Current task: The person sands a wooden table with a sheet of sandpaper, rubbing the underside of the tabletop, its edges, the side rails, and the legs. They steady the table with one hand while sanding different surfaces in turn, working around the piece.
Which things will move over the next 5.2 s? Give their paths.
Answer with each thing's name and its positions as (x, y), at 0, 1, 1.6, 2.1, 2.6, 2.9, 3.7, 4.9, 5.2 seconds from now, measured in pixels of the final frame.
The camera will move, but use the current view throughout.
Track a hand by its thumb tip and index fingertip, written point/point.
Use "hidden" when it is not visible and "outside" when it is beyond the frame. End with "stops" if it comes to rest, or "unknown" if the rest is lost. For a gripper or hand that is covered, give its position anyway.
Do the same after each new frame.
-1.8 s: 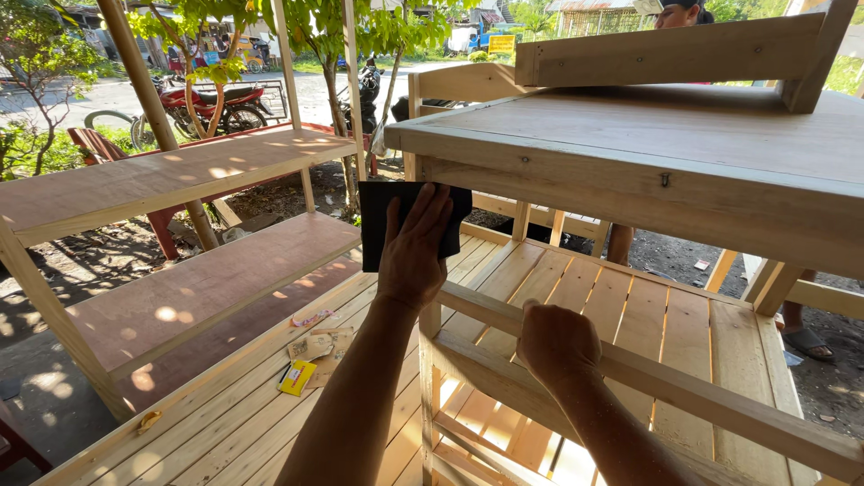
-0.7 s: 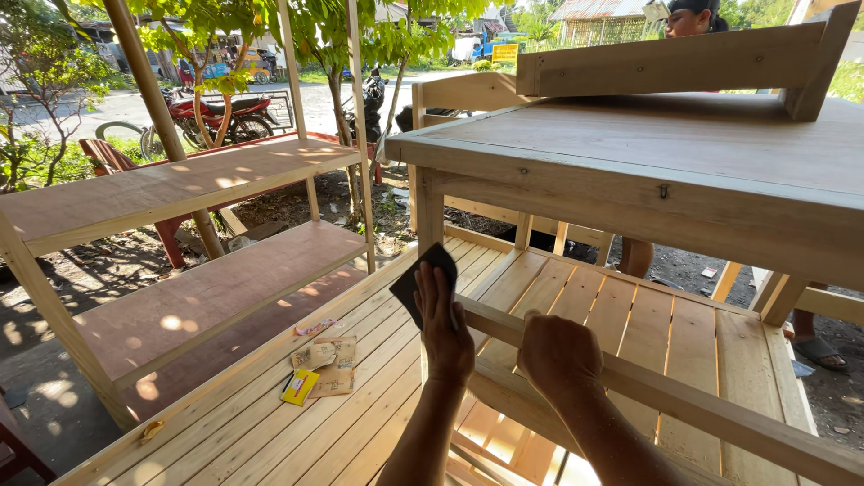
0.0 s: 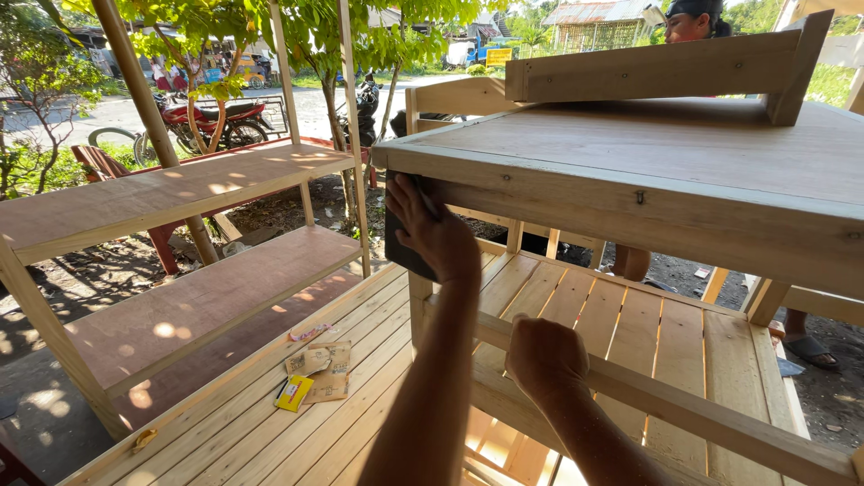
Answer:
black sandpaper sheet: (409, 232) (428, 217) (418, 187) (447, 201) (451, 210) (457, 207) (506, 174) (623, 181) (609, 186)
left hand: (437, 203)/(407, 181) (434, 182)/(437, 171) (422, 172)/(436, 172) (420, 173)/(441, 173) (403, 173)/(429, 171) (408, 168)/(432, 180) (567, 196)/(538, 150) (653, 246)/(691, 178) (675, 212)/(671, 134)
right hand: (525, 345)/(528, 340) (526, 343)/(532, 346) (525, 340)/(528, 339) (527, 345)/(529, 342) (525, 342)/(527, 339) (526, 342)/(527, 340) (524, 343)/(525, 340) (540, 373)/(546, 341) (610, 408)/(619, 373)

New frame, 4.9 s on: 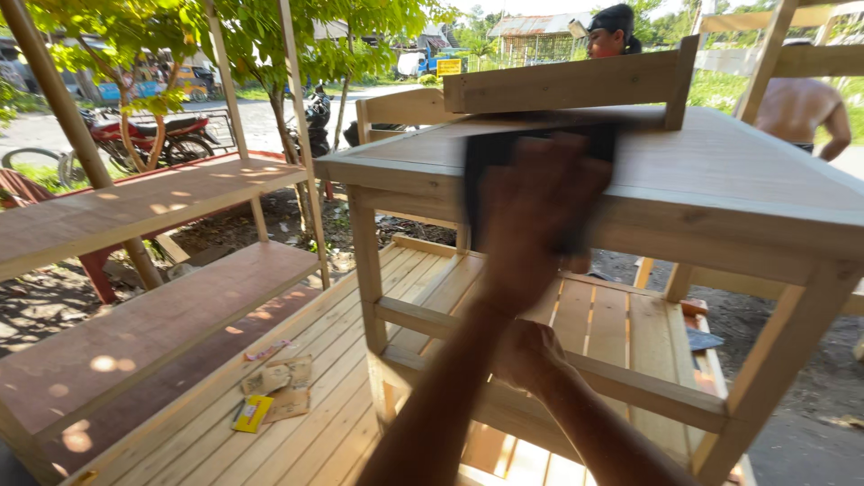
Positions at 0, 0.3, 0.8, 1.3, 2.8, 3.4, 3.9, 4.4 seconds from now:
black sandpaper sheet: (537, 182) (524, 187) (597, 191) (592, 203) (651, 210) (613, 214) (538, 205) (591, 179)
left hand: (568, 238)/(589, 178) (582, 208)/(567, 141) (681, 243)/(678, 153) (647, 222)/(627, 173) (696, 225)/(707, 177) (660, 233)/(659, 200) (574, 210)/(563, 174) (636, 196)/(606, 147)
right hand: (488, 363)/(493, 334) (550, 388)/(557, 356) (589, 397)/(594, 365) (570, 411)/(567, 379) (543, 408)/(539, 381) (566, 436)/(543, 369) (573, 420)/(553, 365) (587, 426)/(588, 384)

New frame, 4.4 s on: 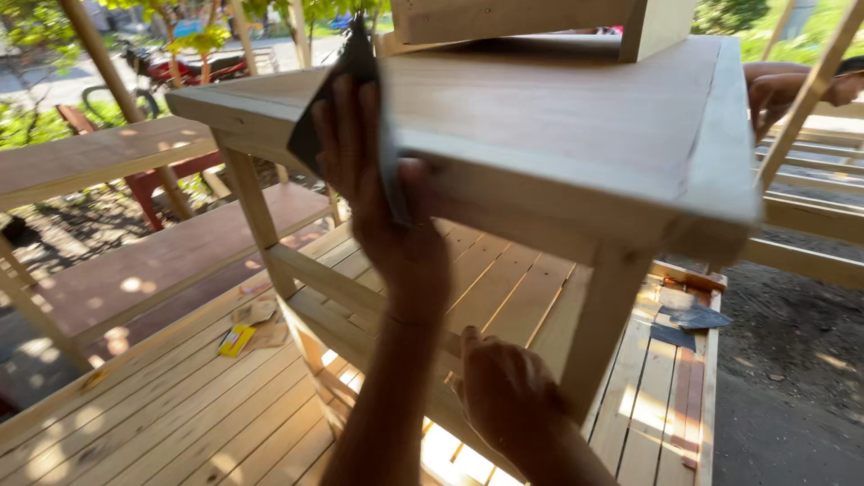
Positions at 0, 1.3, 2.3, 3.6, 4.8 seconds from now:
black sandpaper sheet: (348, 119) (523, 125) hidden (319, 182) (299, 244)
left hand: (404, 142)/(381, 78) (536, 153)/(570, 99) unknown
right hand: (459, 393)/(476, 351) (523, 339)/(541, 310) (441, 290)/(446, 271) (467, 315)/(479, 293) (440, 304)/(450, 287)

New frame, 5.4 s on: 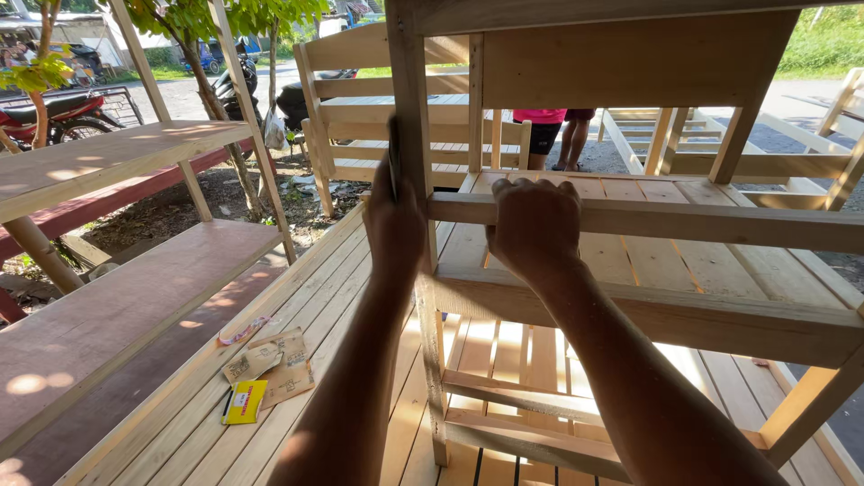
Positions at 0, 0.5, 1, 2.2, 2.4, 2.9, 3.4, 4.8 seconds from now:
black sandpaper sheet: (394, 159) (386, 216) (398, 201) (395, 143) (395, 202) (395, 179) (397, 177) (405, 257)
left hand: (405, 180)/(396, 149) (374, 207)/(383, 191) (417, 193)/(395, 181) (416, 156)/(429, 174) (413, 201)/(424, 207) (410, 177)/(425, 189) (412, 172)/(428, 186) (421, 257)/(433, 257)
right hand: (496, 224)/(505, 197) (485, 221)/(490, 200) (480, 222)/(490, 198) (483, 222)/(491, 199) (482, 224)/(492, 199) (486, 222)/(490, 201) (500, 210)/(492, 203) (504, 207)/(490, 195)

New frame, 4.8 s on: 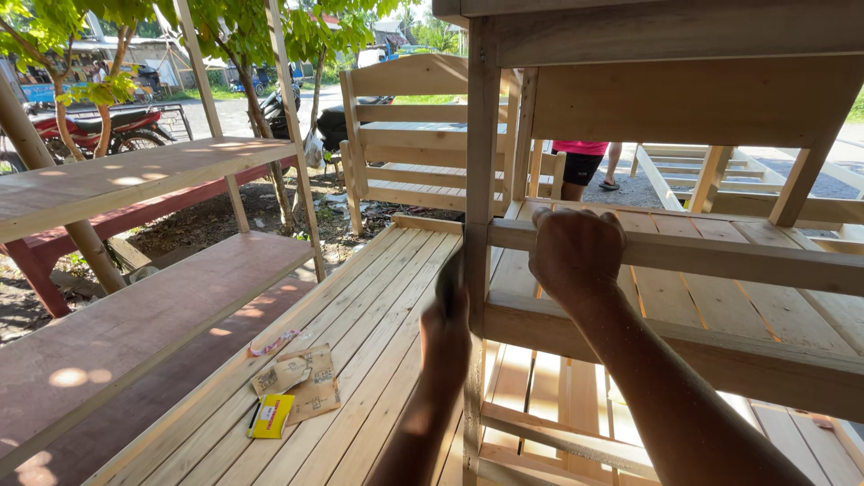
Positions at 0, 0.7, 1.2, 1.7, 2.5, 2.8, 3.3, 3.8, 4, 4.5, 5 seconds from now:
black sandpaper sheet: (450, 281) (455, 263) (459, 248) (457, 242) (465, 273) (458, 178) (466, 220) (461, 265) (461, 349) (463, 355) (461, 360)
left hand: (466, 282)/(477, 283) (470, 259)/(481, 263) (492, 270)/(470, 231) (495, 263)/(474, 223) (504, 283)/(493, 238) (500, 194)/(487, 152) (485, 245)/(470, 211) (477, 273)/(479, 255) (466, 328)/(472, 311) (469, 341)/(486, 333) (465, 344)/(478, 332)
right hand: (556, 238)/(541, 224) (552, 240)/(543, 231) (550, 242)/(543, 235) (548, 243)/(541, 232) (547, 243)/(542, 231) (552, 241)/(543, 231) (543, 247)/(542, 222) (502, 322)/(504, 275) (506, 320)/(504, 276) (515, 303)/(504, 273) (514, 303)/(503, 271)

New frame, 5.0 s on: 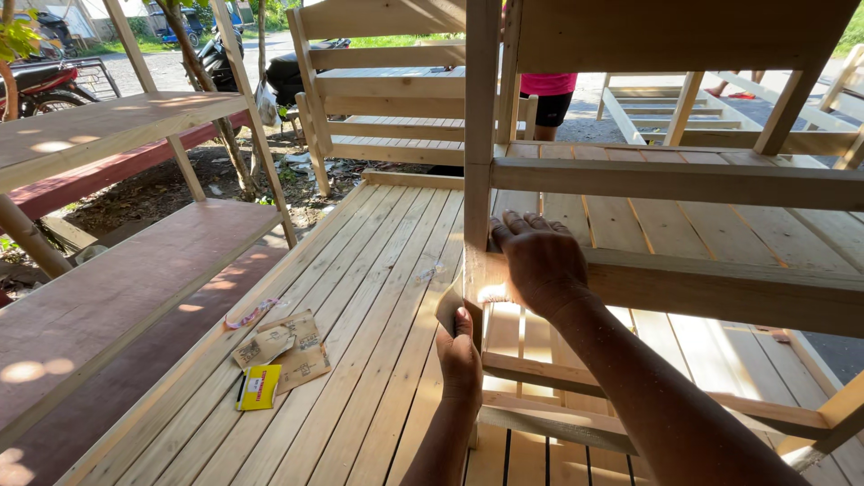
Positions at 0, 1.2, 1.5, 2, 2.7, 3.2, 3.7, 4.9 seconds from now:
black sandpaper sheet: (458, 313) (437, 183) (434, 215) (439, 236) (439, 53) (432, 48) (466, 173) (447, 298)
left hand: (461, 297)/(472, 284) (452, 190)/(472, 208) (443, 205)/(459, 208) (450, 224)/(468, 219) (447, 57)/(465, 78) (451, 62)/(463, 90) (480, 185)/(482, 175) (456, 288)/(467, 282)
right hand: (508, 251)/(495, 219) (486, 290)/(491, 223) (482, 300)/(489, 221) (481, 300)/(489, 220) (507, 246)/(491, 222) (512, 244)/(493, 222) (506, 284)/(501, 223) (490, 257)/(495, 228)

